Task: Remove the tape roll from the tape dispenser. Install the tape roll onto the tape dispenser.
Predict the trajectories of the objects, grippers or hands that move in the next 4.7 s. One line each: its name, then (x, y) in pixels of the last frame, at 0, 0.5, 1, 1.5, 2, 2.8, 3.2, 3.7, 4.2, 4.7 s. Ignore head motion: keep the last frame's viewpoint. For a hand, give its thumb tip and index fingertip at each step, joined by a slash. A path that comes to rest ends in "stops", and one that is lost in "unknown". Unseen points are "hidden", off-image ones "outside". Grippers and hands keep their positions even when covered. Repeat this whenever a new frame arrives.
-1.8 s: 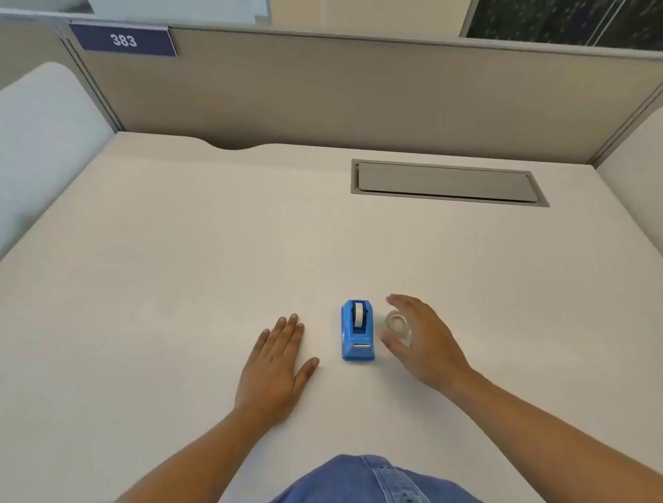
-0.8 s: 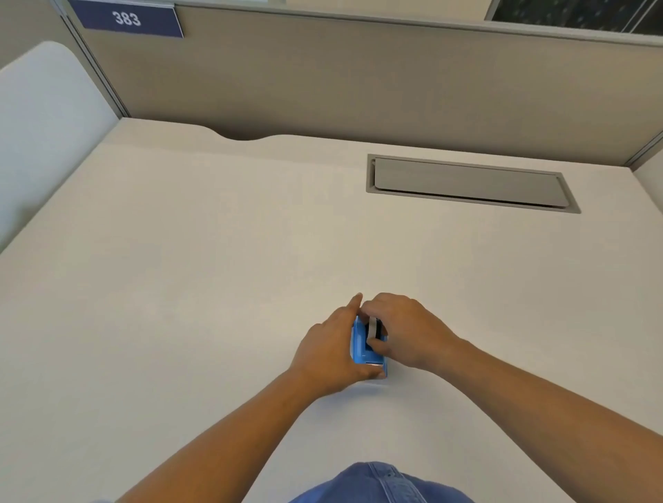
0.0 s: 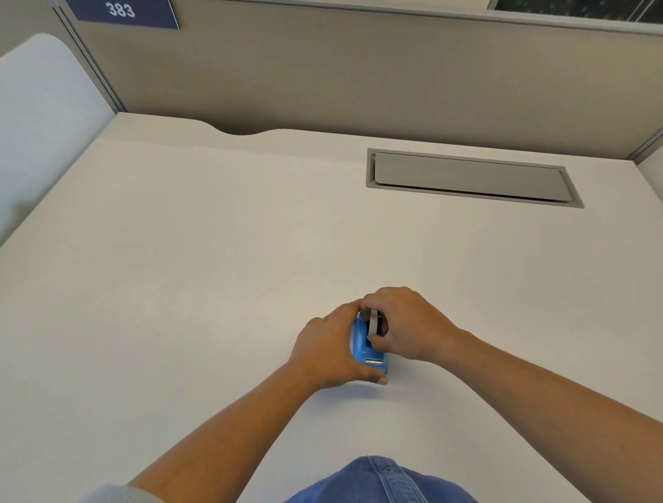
small white tape roll: (373, 323) (373, 323) (375, 322) (388, 353) (397, 377) (412, 356) (448, 320) (444, 330) hidden hidden
black tape spindle: (378, 325) (379, 325) (380, 325) (380, 355) (390, 377) (384, 368) (381, 363) (373, 353) (372, 350) (374, 355)
left hand: (392, 377)/(370, 309) (387, 369)/(368, 311) (387, 377)/(367, 309) (398, 369)/(393, 348) (390, 367)/(392, 358) (385, 374)/(382, 354) (382, 374)/(380, 353) (391, 365)/(373, 338) (374, 359)/(372, 342) (379, 370)/(373, 346)
right hand: (374, 337)/(367, 322) (375, 337)/(368, 324) (379, 337)/(371, 326) (389, 378)/(373, 350) (394, 399)/(389, 360) (408, 378)/(405, 340) (443, 337)/(444, 304) (428, 343)/(442, 310) (405, 346)/(404, 314) (407, 352)/(409, 321)

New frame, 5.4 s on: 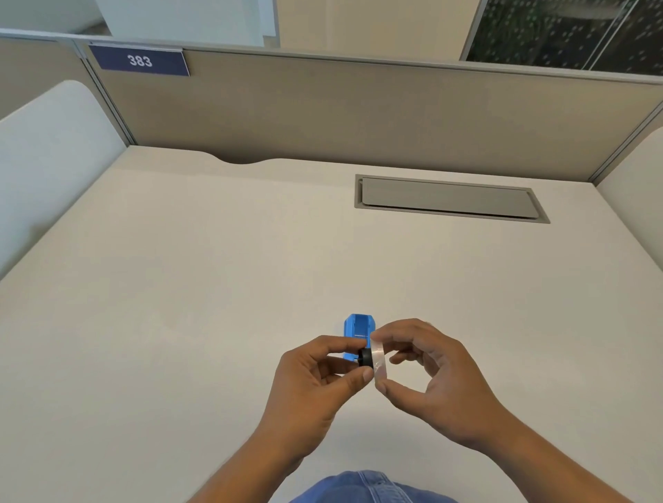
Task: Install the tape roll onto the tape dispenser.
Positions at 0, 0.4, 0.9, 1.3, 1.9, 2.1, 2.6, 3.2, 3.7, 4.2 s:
clear tape roll: (378, 358) (377, 351) (374, 345) (365, 346) (367, 321) (362, 313) (365, 316) stops
black tape spindle: (366, 357) (371, 353) (368, 349) (370, 348) (371, 325) (367, 319) (369, 322) stops
left hand: (374, 373)/(371, 346) (358, 355)/(366, 344) (363, 348)/(370, 347) (356, 346)/(364, 350) (357, 324)/(362, 325) (356, 315)/(357, 313) (356, 317)/(358, 315) (358, 347)/(352, 305) (369, 359)/(357, 304) (368, 361)/(356, 305)
right hand: (376, 376)/(372, 339) (375, 372)/(373, 333) (370, 366)/(371, 328) (379, 354)/(376, 325) (374, 336)/(370, 320) (368, 327)/(366, 312) (369, 331)/(375, 313) (367, 335)/(367, 318) (366, 329)/(365, 318) (363, 328)/(365, 318)

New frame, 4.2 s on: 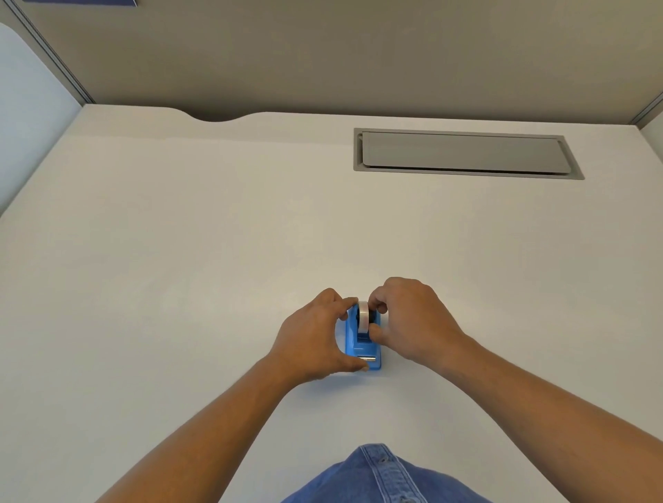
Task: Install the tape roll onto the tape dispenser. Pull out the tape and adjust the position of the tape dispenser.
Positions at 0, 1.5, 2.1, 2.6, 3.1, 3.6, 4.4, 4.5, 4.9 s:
left hand: (373, 360)/(358, 293) (371, 363)/(359, 297) (371, 363)/(360, 298) (369, 360)/(357, 294) (370, 360)/(358, 299) (371, 360)/(358, 300) (375, 364)/(356, 293) (375, 362)/(356, 290) (374, 332)/(371, 306)
right hand: (366, 322)/(368, 309) (369, 319)/(370, 315) (370, 324)/(366, 307) (372, 326)/(368, 308) (371, 321)/(365, 307) (366, 331)/(357, 295) (367, 335)/(356, 304) (366, 336)/(358, 292) (364, 317)/(360, 307)

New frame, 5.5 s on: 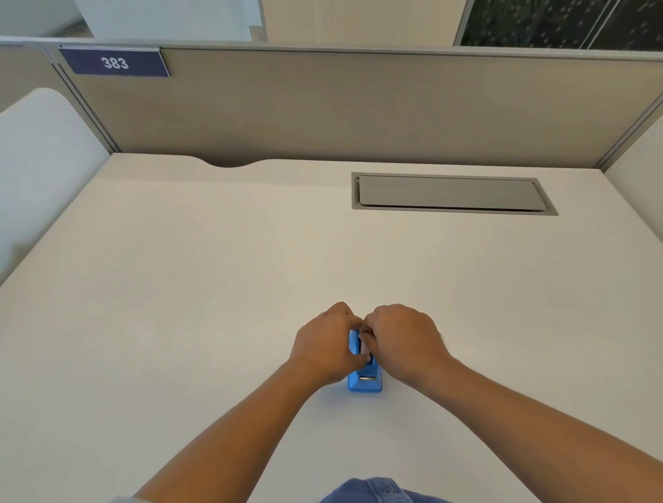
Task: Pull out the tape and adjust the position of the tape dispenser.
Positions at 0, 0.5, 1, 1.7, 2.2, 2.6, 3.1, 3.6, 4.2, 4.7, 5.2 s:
left hand: (371, 346)/(368, 329) (363, 387)/(359, 317) (365, 380)/(360, 321) stops
right hand: (369, 327)/(370, 335) (368, 342)/(373, 355) (370, 361)/(371, 363) (368, 395)/(375, 391) (367, 399)/(373, 392) (368, 392)/(375, 391) (371, 398)/(371, 390) (372, 401)/(372, 388) (369, 385)/(375, 374) (368, 385)/(374, 376) (367, 390)/(377, 380)

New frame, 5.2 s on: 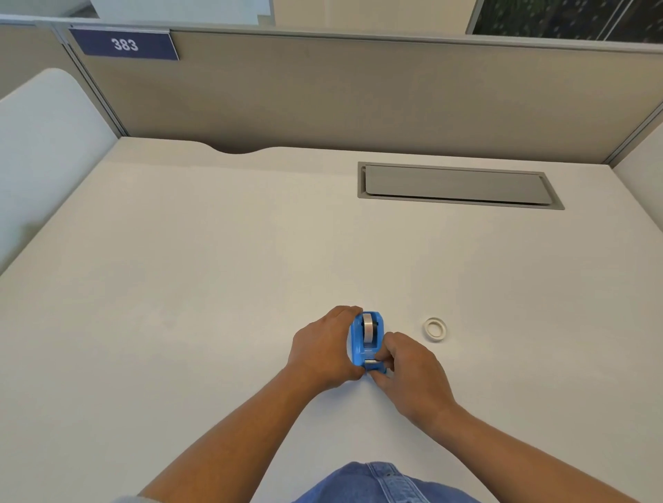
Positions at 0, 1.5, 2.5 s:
right hand: (368, 372)/(379, 362) (379, 387)/(379, 379) (367, 370)/(383, 363)

